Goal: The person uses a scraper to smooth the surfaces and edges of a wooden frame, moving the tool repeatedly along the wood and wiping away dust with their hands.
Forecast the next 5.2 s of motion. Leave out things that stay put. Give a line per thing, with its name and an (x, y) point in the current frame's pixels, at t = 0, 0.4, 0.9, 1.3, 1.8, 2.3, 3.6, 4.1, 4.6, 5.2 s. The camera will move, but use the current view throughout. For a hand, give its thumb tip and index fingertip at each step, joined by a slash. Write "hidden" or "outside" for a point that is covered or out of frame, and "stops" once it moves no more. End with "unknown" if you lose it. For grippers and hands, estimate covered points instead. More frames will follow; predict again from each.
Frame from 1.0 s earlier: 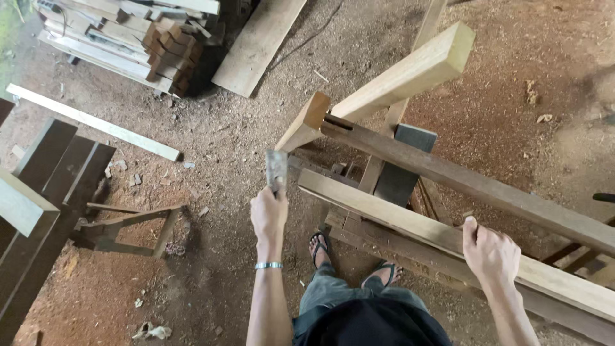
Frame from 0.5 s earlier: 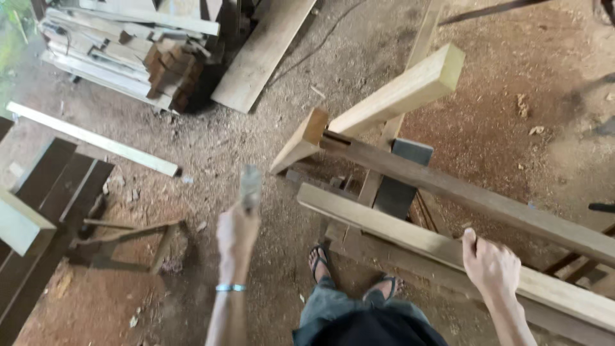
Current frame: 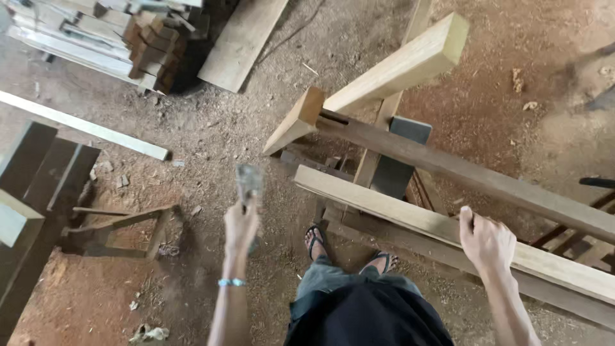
metal scraper blade with dark handle: (249, 195) (346, 216) (324, 204) (322, 196) (306, 192) (340, 203) outside outside outside outside
long pale wooden plank: (495, 250) (490, 258) (490, 258) (478, 255) (481, 251) (482, 260) (484, 245) (514, 264) (525, 272) (517, 295)
left hand: (251, 206)/(258, 220) (334, 217)/(356, 225) (323, 213)/(327, 223) (307, 209)/(285, 170) (308, 208)/(287, 173) (304, 205)/(287, 173) (436, 277)/(450, 247) (488, 267)/(488, 237) (504, 288)/(504, 251) (461, 301)/(497, 291)
right hand: (463, 215)/(471, 236) (374, 241)/(383, 217) (363, 239)/(333, 209) (359, 212)/(327, 201) (340, 206)/(313, 199) (370, 209)/(339, 202) outside outside outside outside

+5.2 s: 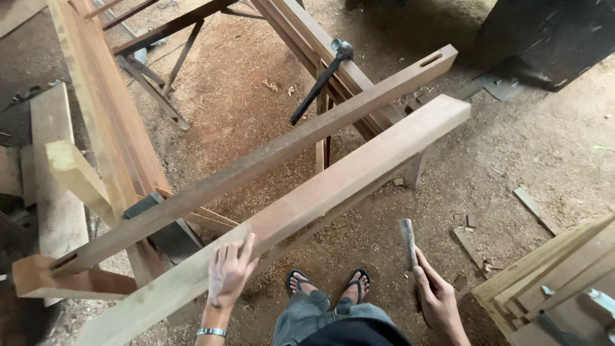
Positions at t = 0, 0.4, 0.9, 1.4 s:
metal scraper blade with dark handle: (411, 258) (404, 252) (392, 258) (383, 247)
long pale wooden plank: (283, 216) (284, 222) (279, 222) (270, 215)
left hand: (254, 258)/(249, 232) (270, 261)/(248, 221) (273, 254)/(249, 219) (262, 248)/(246, 217)
right hand: (416, 269)/(415, 247) (408, 263)/(408, 242) (393, 266)/(396, 246) (383, 254)/(386, 239)

